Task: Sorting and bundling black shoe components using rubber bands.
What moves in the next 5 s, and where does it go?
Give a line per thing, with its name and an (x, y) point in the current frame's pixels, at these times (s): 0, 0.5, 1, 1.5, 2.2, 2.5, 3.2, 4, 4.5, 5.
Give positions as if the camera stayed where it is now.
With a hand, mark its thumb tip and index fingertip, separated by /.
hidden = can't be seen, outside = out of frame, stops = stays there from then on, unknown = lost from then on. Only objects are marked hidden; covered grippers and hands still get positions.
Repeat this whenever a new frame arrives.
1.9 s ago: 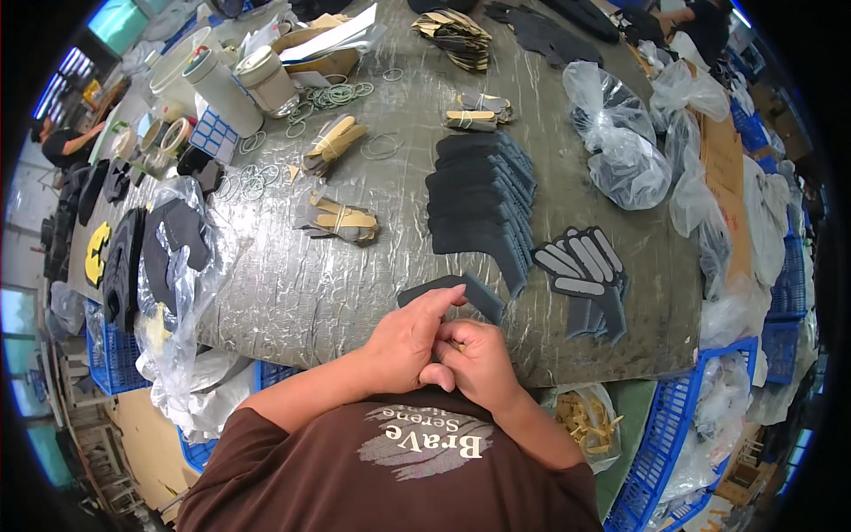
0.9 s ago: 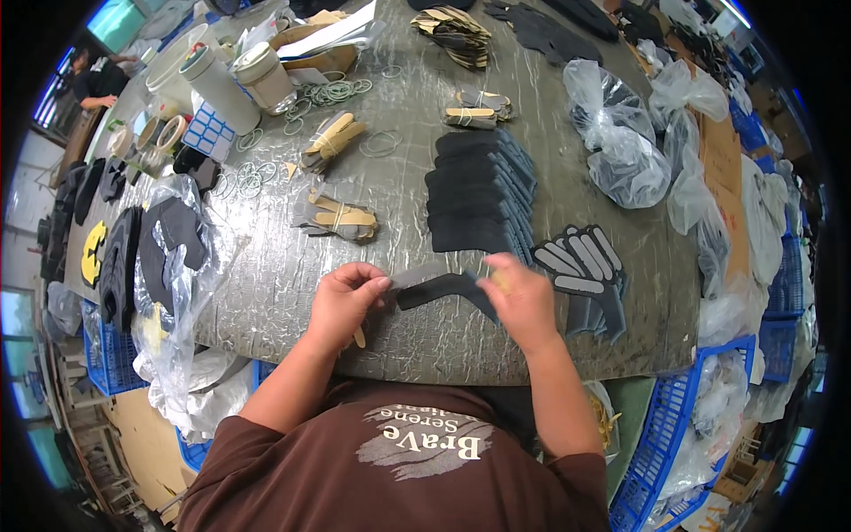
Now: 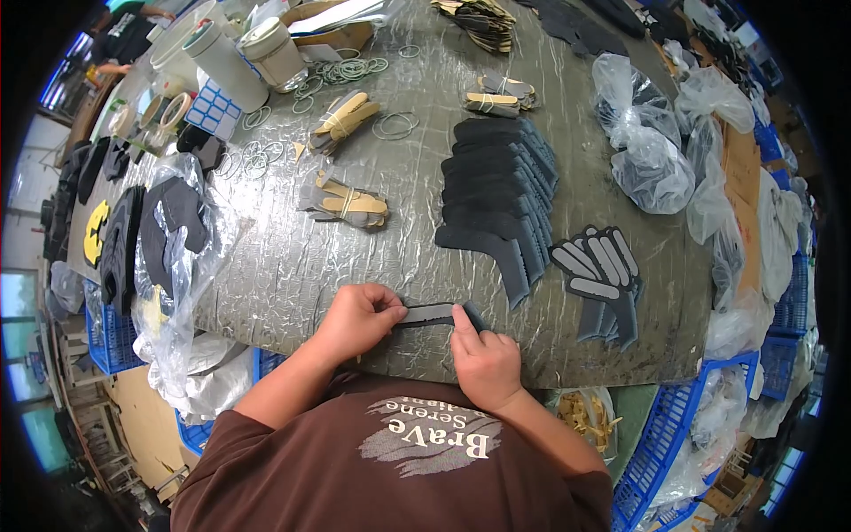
black angled fabric piece: (449, 322) (448, 320) (605, 298) hidden hidden hidden hidden hidden hidden hidden
grey adhesive strip: (428, 313) (432, 310) (569, 264) (571, 265) (571, 265) (571, 265) (571, 265) (571, 265) hidden hidden
black angled fabric piece: hidden hidden hidden hidden hidden (463, 326) (454, 325) (555, 324) (595, 318) (595, 318)
grey adhesive strip: hidden hidden hidden hidden (449, 360) (438, 311) (437, 315) (526, 305) (578, 288) (578, 288)
tan backing paper scraps: hidden hidden hidden hidden (474, 363) (509, 355) hidden hidden (463, 347) (468, 341)
left hand: (401, 312)/(396, 313) (404, 311)/(397, 308) (500, 256)/(512, 210) (469, 408)/(491, 299) (446, 333)/(462, 304) (411, 322)/(409, 321) (407, 308)/(406, 314) (424, 305)/(425, 302) (464, 405)/(484, 302) (450, 350)/(477, 304)
right hand: (459, 345)/(461, 338) (462, 343)/(461, 327) (629, 316)/(629, 303) (446, 348)/(439, 346) (457, 341)/(454, 343) (517, 322)/(518, 325) (462, 348)/(464, 342) (559, 331)/(566, 315) (442, 344)/(438, 347) (441, 341)/(435, 346)

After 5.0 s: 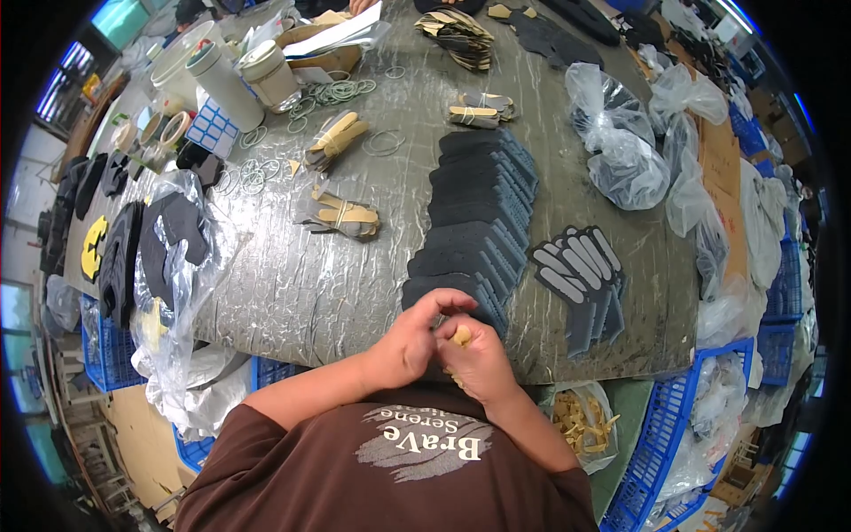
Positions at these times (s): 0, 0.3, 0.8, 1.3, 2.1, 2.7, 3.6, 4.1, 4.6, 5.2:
black angled fabric piece: (463, 298) (463, 298) (463, 298) (443, 328) (582, 304) (573, 306) (573, 306) (573, 306) (573, 306) hidden
grey adhesive strip: hidden hidden (411, 306) (424, 319) (563, 278) (549, 281) (549, 281) (549, 281) (549, 281) hidden
black angled fabric piece: hidden hidden hidden hidden (468, 311) (412, 310) (412, 310) (442, 328) (467, 333) (574, 309)
grey adhesive strip: hidden hidden hidden hidden hidden hidden (421, 317) (425, 315) (447, 322) (560, 279)
tan backing paper scraps: (460, 340) (481, 338) hidden hidden hidden (447, 356) hidden hidden hidden (455, 343)
left hand: (442, 344)/(466, 304) (432, 331)/(432, 324) (377, 302)/(377, 301) (399, 314)/(394, 315) (427, 322)/(441, 303) (450, 411)/(471, 309) (392, 313)/(392, 311) (396, 308)/(394, 305) (413, 313)/(408, 308) (462, 384)/(476, 292)
right hand: (434, 342)/(428, 347) (485, 311)/(486, 311) (458, 350)/(452, 335) (458, 349)/(454, 337) (590, 308)/(589, 301) (420, 356)/(420, 359) (451, 353)/(454, 343) (455, 352)/(453, 344) (481, 336)/(484, 319) (432, 344)/(429, 340)

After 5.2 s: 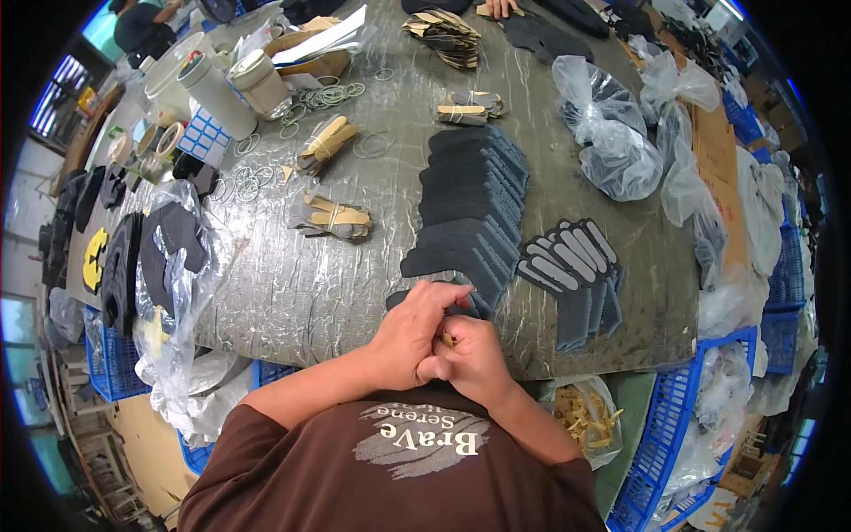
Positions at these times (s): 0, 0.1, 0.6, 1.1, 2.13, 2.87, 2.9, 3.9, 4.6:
black angled fabric piece: hidden hidden hidden hidden (448, 319) (437, 323) (436, 324) (573, 305) (573, 305)
grey adhesive strip: hidden hidden hidden hidden (420, 321) (419, 314) (418, 315) (550, 275) (550, 275)
rubber-banded bundle of tan and grey strips: (335, 218) (335, 218) (335, 218) (335, 218) (335, 218) (335, 218) (335, 218) (348, 213) (319, 244)
tan backing paper scraps: (448, 340) (444, 339) (446, 346) (437, 343) (513, 334) hidden hidden hidden hidden
left hand: (453, 381)/(466, 289) (447, 384)/(464, 288) (374, 288)/(434, 293) (429, 385)/(456, 283) (403, 321)/(402, 318) (392, 316)/(390, 315) (392, 316)/(390, 315) (356, 252)/(377, 229) (308, 217)/(326, 208)
right hand: (425, 342)/(422, 339) (423, 342)/(419, 343) (427, 331)/(424, 332) (413, 342)/(410, 349) (482, 321)/(489, 318) (455, 346)/(452, 337) (454, 346)/(452, 338) (659, 377)/(657, 375) (616, 319)/(631, 305)

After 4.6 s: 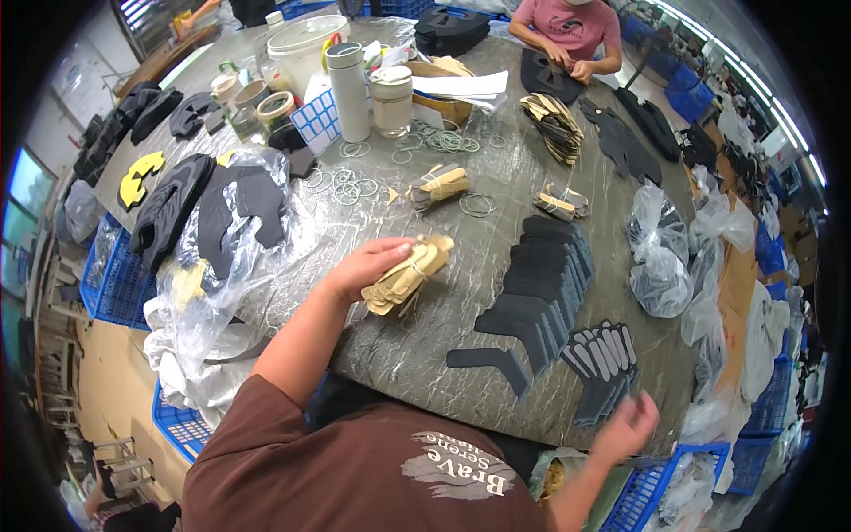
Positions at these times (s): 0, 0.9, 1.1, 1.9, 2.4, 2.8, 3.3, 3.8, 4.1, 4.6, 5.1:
rubber-banded bundle of tan and grey strips: (407, 275) (414, 300) (412, 309) (420, 244) (440, 253) stops
small stack of grey tan-backed strips: hidden hidden hidden (367, 277) (389, 313) (393, 313) (411, 332) (431, 355) (481, 357) stops
left hand: (406, 247)/(419, 244) (391, 293)/(404, 276) (389, 304)/(414, 288) (346, 286)/(352, 270) (373, 321)/(379, 287) (376, 321)/(384, 272) (395, 299)/(392, 274) (449, 317)/(464, 319) (478, 367)/(488, 344) (479, 394)/(493, 349) (480, 390)/(492, 345)
right hand: (622, 409)/(637, 400) (424, 322)/(423, 280) (415, 329)/(417, 286) (401, 283)/(416, 233) (395, 323)/(392, 299) (399, 318)/(395, 291) (402, 321)/(402, 286) (477, 353)/(515, 318) (475, 369)/(477, 365) (470, 373)/(470, 371) (471, 372)/(470, 369)

